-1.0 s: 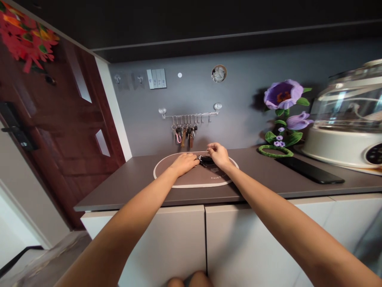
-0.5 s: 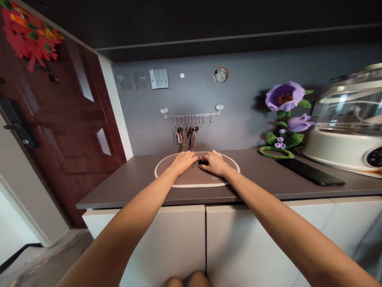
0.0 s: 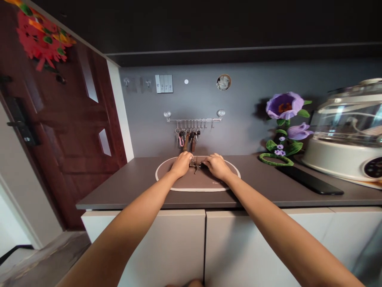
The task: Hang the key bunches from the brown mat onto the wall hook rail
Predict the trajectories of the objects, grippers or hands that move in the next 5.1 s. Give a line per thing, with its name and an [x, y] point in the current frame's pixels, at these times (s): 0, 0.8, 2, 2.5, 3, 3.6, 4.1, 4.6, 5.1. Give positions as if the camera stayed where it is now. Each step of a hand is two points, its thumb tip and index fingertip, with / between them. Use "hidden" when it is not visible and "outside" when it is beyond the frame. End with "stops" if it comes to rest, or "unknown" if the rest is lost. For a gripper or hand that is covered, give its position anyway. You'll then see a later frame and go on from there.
key bunch with long black fob and red tag: [196, 165] [198, 163] [187, 162] [183, 165] [183, 166] [182, 166] [182, 166] [182, 162] [183, 161]
key bunch with black-headed key: [204, 165] [207, 151] [199, 135] [196, 137] [193, 140] [193, 142] [199, 138] stops
left hand: [190, 157]/[193, 160] [189, 150]/[191, 151] [188, 129]/[189, 134] [194, 137]/[194, 138] [189, 133]/[188, 136] [193, 136]/[192, 139] [188, 134]/[187, 136] [179, 131]/[182, 134] [177, 131]/[180, 133]
right hand: [204, 161]/[205, 165] [211, 147]/[210, 153] [204, 130]/[203, 135] [201, 132]/[199, 136] [197, 140]/[197, 142] [196, 139]/[196, 141] [201, 134]/[202, 137] [206, 127]/[205, 128] [203, 129]/[204, 130]

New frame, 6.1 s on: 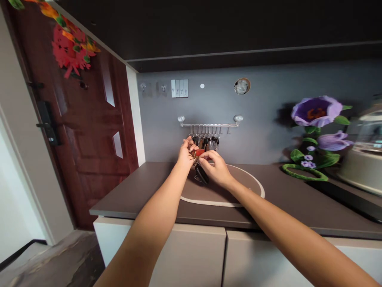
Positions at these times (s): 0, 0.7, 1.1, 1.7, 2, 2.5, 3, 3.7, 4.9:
key bunch with long black fob and red tag: [201, 166] [198, 161] [199, 165] [209, 161] [212, 159] [216, 160] [216, 159] [226, 149] [225, 144]
right hand: [202, 159]/[201, 159] [198, 164]/[196, 163] [204, 157]/[203, 159] [214, 150]/[213, 152] [216, 149]/[216, 151] [217, 146]/[215, 148] [218, 147]/[217, 150] [229, 136]/[228, 140] [227, 129]/[226, 135]

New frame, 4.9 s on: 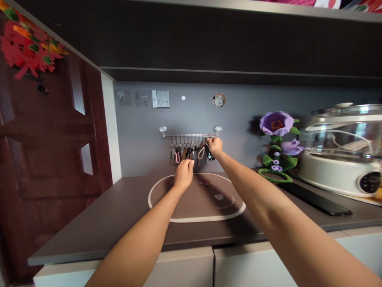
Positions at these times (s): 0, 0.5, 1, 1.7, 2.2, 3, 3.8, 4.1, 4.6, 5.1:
small key bunch with red tag: [204, 184] [204, 184] [204, 184] [204, 184] [205, 182] [201, 180] [200, 176] [202, 176] [212, 168] [215, 152]
left hand: [193, 161]/[195, 167] [192, 162]/[194, 166] [195, 165]/[196, 168] [198, 172]/[199, 173] [202, 181]/[200, 183] [196, 175]/[197, 177] [198, 169]/[198, 170] [200, 169]/[199, 170] [197, 170]/[198, 173] [199, 173]/[200, 178]
right hand: [208, 138]/[207, 144] [207, 142]/[206, 146] [206, 143]/[206, 147] [211, 152]/[210, 150] [208, 178]/[205, 177] [203, 174]/[198, 171] [202, 171]/[201, 170] [203, 169]/[204, 170] [212, 162]/[212, 164] [214, 146]/[216, 148]

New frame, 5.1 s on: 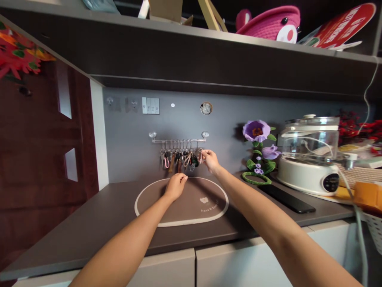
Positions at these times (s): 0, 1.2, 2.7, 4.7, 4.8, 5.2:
key bunch with pink loop: [166, 162] [166, 162] [166, 162] [169, 160] [167, 167] [159, 183]
key bunch with brown leather strap: [172, 163] [172, 163] [172, 163] [178, 168] [176, 180] [164, 203]
key bunch with long black fob and red tag: [194, 160] [194, 160] [194, 160] [188, 161] [190, 170] [195, 187]
key bunch with black-headed key: [186, 158] [186, 158] [186, 158] [183, 160] [184, 168] [183, 187]
key bunch with dark fob and metal rings: [178, 159] [178, 159] [178, 159] [175, 160] [175, 169] [170, 188]
left hand: [186, 177]/[187, 182] [185, 177]/[186, 180] [169, 179]/[152, 165] unknown
right hand: [201, 151]/[202, 153] [200, 152]/[200, 152] [194, 180]/[195, 167] [195, 149]/[188, 151] [193, 156]/[187, 161] [196, 172]/[198, 179]

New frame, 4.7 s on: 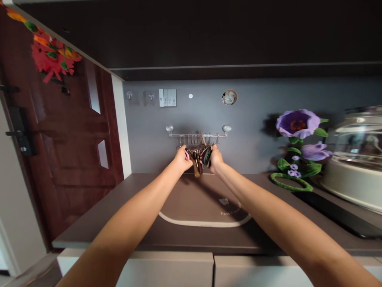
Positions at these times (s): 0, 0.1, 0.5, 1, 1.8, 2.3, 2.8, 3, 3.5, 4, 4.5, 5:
key bunch with pink loop: [187, 155] [185, 163] [177, 178] [170, 187] [170, 187] [170, 187] [170, 187] [170, 187] [171, 185] [170, 185] [173, 181] [173, 177]
key bunch with brown leather strap: [196, 165] [194, 178] [181, 200] stops
key bunch with long black fob and red tag: [207, 157] [209, 167] [214, 186] [225, 185] stops
key bunch with black-headed key: [202, 156] [203, 165] [201, 185] [201, 185] hidden hidden hidden hidden hidden hidden hidden hidden
key bunch with dark fob and metal rings: [193, 155] [192, 165] [186, 184] stops
right hand: [215, 145]/[207, 148] [212, 153]/[205, 158] [216, 171]/[218, 178] [217, 176]/[214, 176] [215, 165]/[214, 186] [211, 164]/[209, 185] [186, 166]/[186, 165] [185, 173]/[184, 170] [184, 177]/[182, 177] [182, 176]/[179, 176] [177, 172]/[175, 174] [174, 173]/[173, 169]

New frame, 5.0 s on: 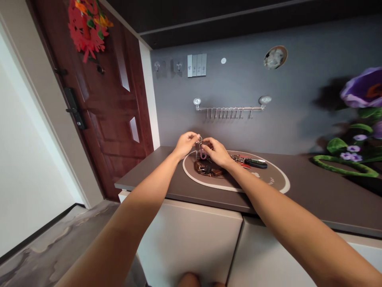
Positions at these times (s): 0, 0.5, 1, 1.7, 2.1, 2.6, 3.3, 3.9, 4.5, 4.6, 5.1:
key bunch with pink loop: [202, 150] [204, 152] [209, 146] [208, 126] [206, 128] [208, 130] stops
key bunch with dark fob and metal rings: [212, 159] [212, 159] [212, 159] [212, 159] [212, 159] [212, 159] [212, 159] [212, 159] [207, 157] [207, 157] [203, 154]
left hand: [200, 135]/[199, 139] [203, 138]/[202, 140] [198, 140]/[199, 143] [192, 143]/[195, 144] [193, 143]/[195, 145] [194, 143]/[196, 145] [199, 145]/[200, 144] [204, 156]/[205, 155] [201, 155]/[203, 157] [201, 154]/[202, 157] [199, 147]/[201, 150]
right hand: [203, 146]/[202, 142] [206, 142]/[205, 144] [211, 134]/[210, 137] [211, 117]/[210, 118] [209, 119]/[209, 120] [210, 124]/[208, 124] [212, 139]/[212, 132] [212, 152]/[209, 149] [212, 153]/[208, 151] [211, 154]/[208, 151] [207, 153]/[206, 151]

